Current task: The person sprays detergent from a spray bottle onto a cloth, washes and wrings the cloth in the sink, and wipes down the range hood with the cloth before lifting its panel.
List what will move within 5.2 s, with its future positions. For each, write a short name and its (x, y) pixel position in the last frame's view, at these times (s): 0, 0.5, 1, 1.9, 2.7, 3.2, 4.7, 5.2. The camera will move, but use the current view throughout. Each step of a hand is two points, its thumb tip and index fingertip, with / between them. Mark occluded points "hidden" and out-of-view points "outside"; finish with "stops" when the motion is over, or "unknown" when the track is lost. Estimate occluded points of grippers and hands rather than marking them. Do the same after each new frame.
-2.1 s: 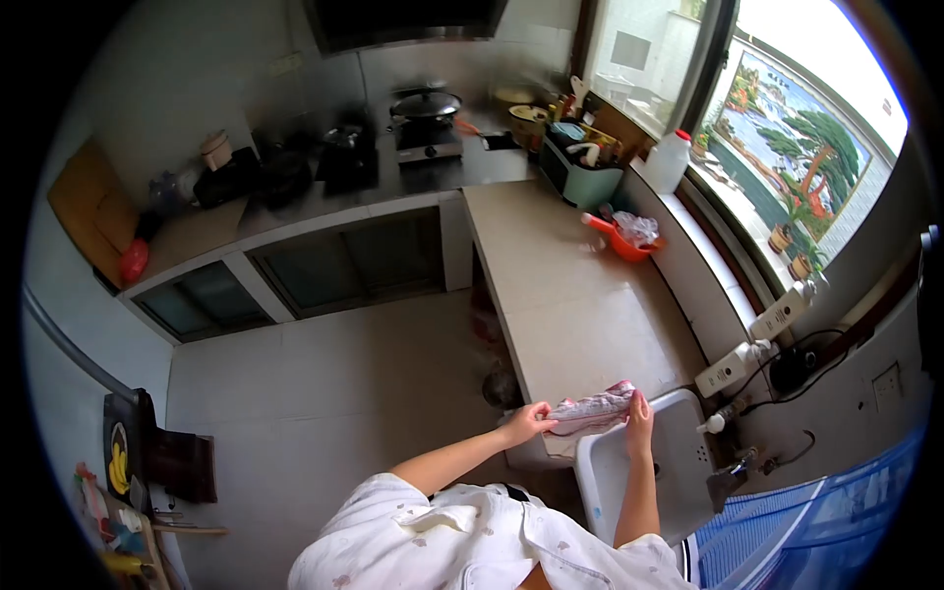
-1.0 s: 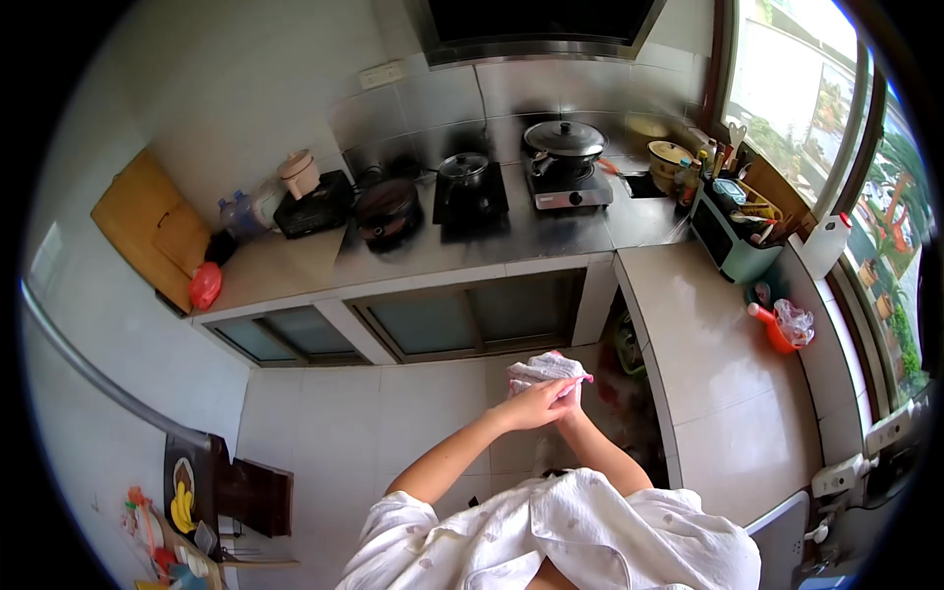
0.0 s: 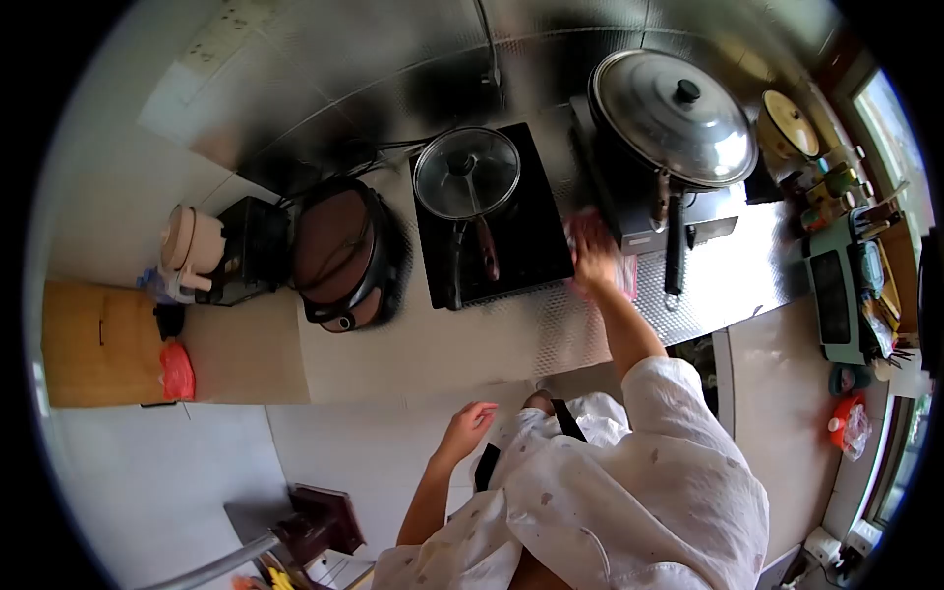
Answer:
white cloth with pink trim: (597, 251) (561, 180) (620, 350) (706, 402) hidden hidden hidden hidden
left hand: (490, 416)/(492, 406) (478, 413)/(481, 405) (570, 425)/(572, 417) (678, 419)/(676, 390) (565, 16)/(545, 4) unknown
right hand: (567, 253)/(577, 222) (553, 180)/(553, 152) (611, 353)/(607, 333) (727, 408)/(716, 381) unknown

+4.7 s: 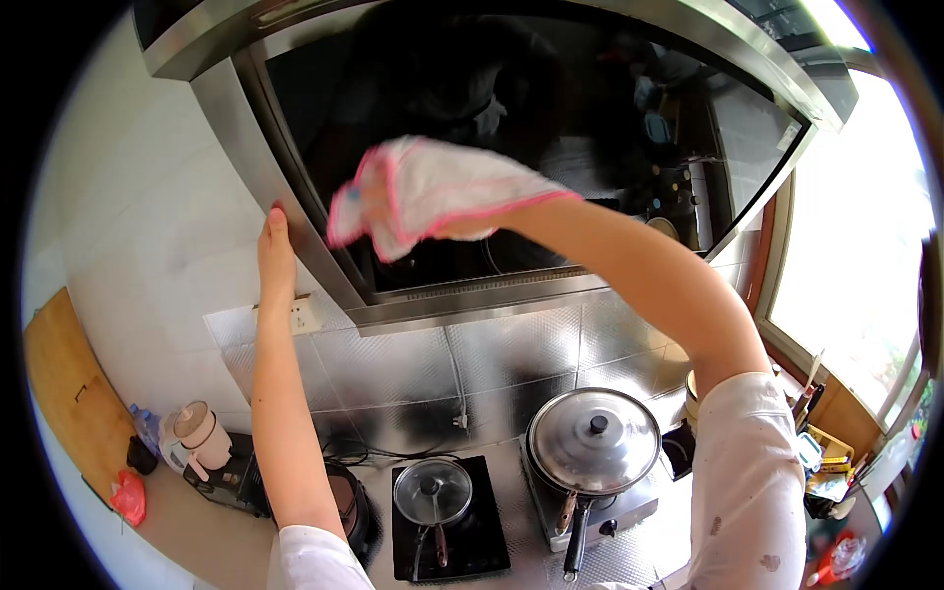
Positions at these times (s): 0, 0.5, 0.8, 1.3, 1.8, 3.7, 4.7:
white cloth with pink trim: (435, 192) (747, 171) (633, 152) (362, 231) (415, 112) (521, 255) (648, 241)
left hand: (272, 209)/(278, 205) (269, 209)/(277, 204) (274, 208)/(277, 204) (285, 213)/(282, 206) (269, 272)/(258, 227) (346, 250)/(307, 216) (344, 251)/(309, 217)
right hand: (424, 238)/(402, 233) (753, 142)/(775, 152) (599, 95)/(662, 94) (331, 233)/(309, 224) (335, 148)/(309, 82) (486, 255)/(473, 265) (630, 243)/(635, 229)

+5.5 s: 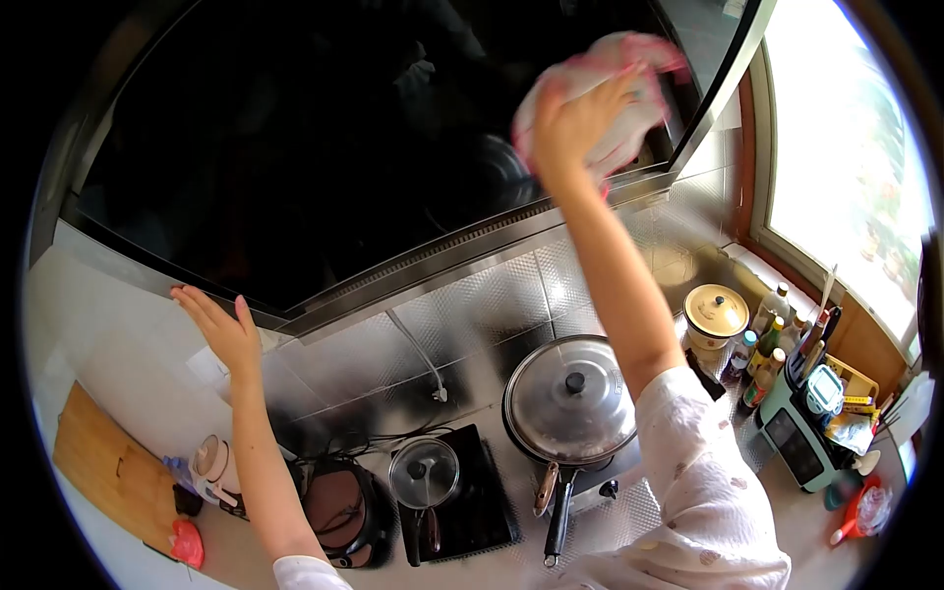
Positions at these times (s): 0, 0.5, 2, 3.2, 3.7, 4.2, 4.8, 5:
white cloth with pink trim: (597, 106) (617, 91) (245, 283) (277, 296) (286, 121) (351, 185) (714, 90) (623, 103)
right hand: (524, 93)/(587, 53) (523, 107)/(546, 48) (219, 309)/(224, 299) (263, 325)/(248, 314) (225, 142)/(228, 76) (335, 211)/(293, 213) (671, 62)/(690, 48) (556, 72)/(607, 56)

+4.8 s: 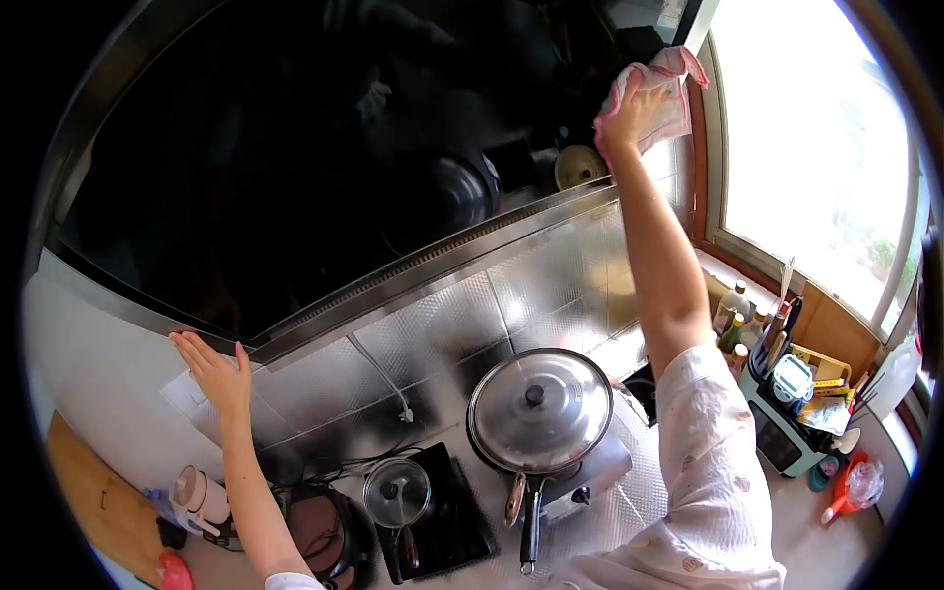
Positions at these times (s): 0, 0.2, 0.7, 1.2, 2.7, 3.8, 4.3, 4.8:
white cloth with pink trim: (652, 100) (559, 122) (529, 149) (519, 198) (543, 187) (217, 289) (118, 198) (217, 95)
left hand: (228, 340)/(180, 329) (229, 340)/(180, 329) (223, 339)/(182, 328) (232, 339)/(184, 328) (235, 344)/(182, 331) (227, 367)/(184, 332) (231, 365)/(185, 334) (227, 355)/(181, 334)
right hand: (609, 78)/(628, 62) (493, 98)/(543, 78) (516, 172)/(481, 146) (470, 173)/(511, 173) (544, 188)/(532, 185) (222, 306)/(191, 280) (116, 250)/(72, 232) (212, 138)/(163, 116)

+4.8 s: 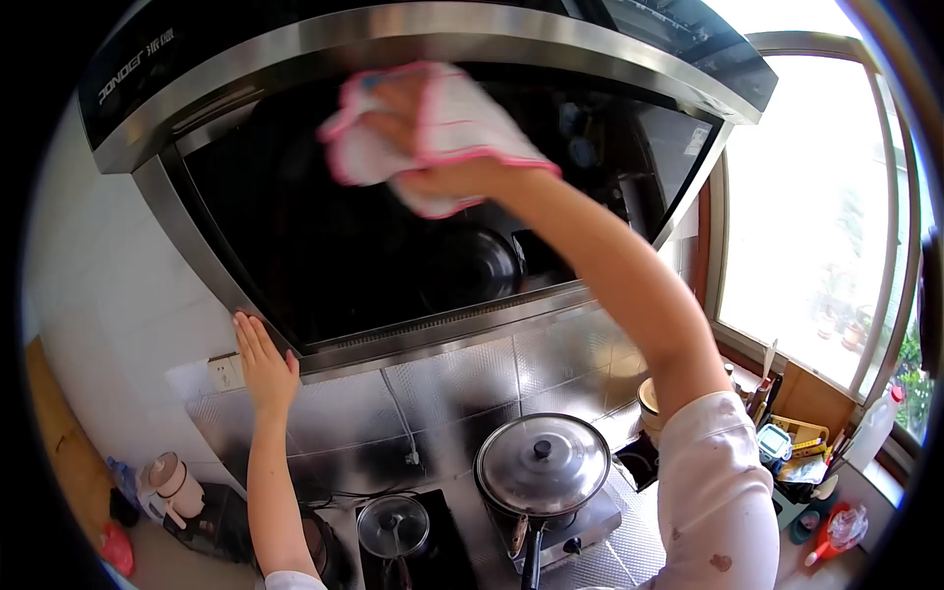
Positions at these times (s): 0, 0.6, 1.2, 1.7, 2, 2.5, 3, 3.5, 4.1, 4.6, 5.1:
white cloth with pink trim: (425, 136) (285, 191) (597, 141) (446, 149) (658, 163) (643, 143) (657, 159) (623, 260) (640, 228) (624, 162) (620, 275)
right hand: (408, 164)/(371, 125) (277, 217)/(245, 172) (524, 147)/(542, 93) (425, 182)/(403, 133) (604, 148)/(636, 114) (648, 101)/(679, 113) (619, 165)/(643, 124) (607, 230)/(626, 231) (618, 200)/(643, 195) (611, 112)/(634, 108) (606, 248)/(624, 249)

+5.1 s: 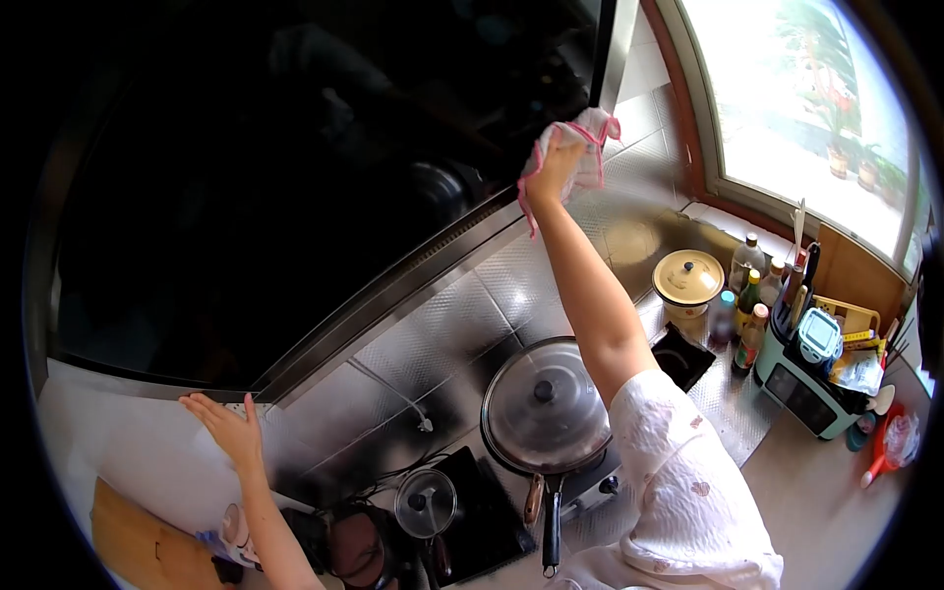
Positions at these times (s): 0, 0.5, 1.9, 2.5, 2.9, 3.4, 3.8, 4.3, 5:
white cloth with pink trim: (571, 159) (387, 255) outside outside outside outside hidden hidden hidden
left hand: (236, 392)/(189, 391) (234, 408)/(192, 395) outside outside outside outside unknown
right hand: (537, 131)/(566, 124) (328, 260)/(350, 243) outside outside outside outside/(344, 579) unknown

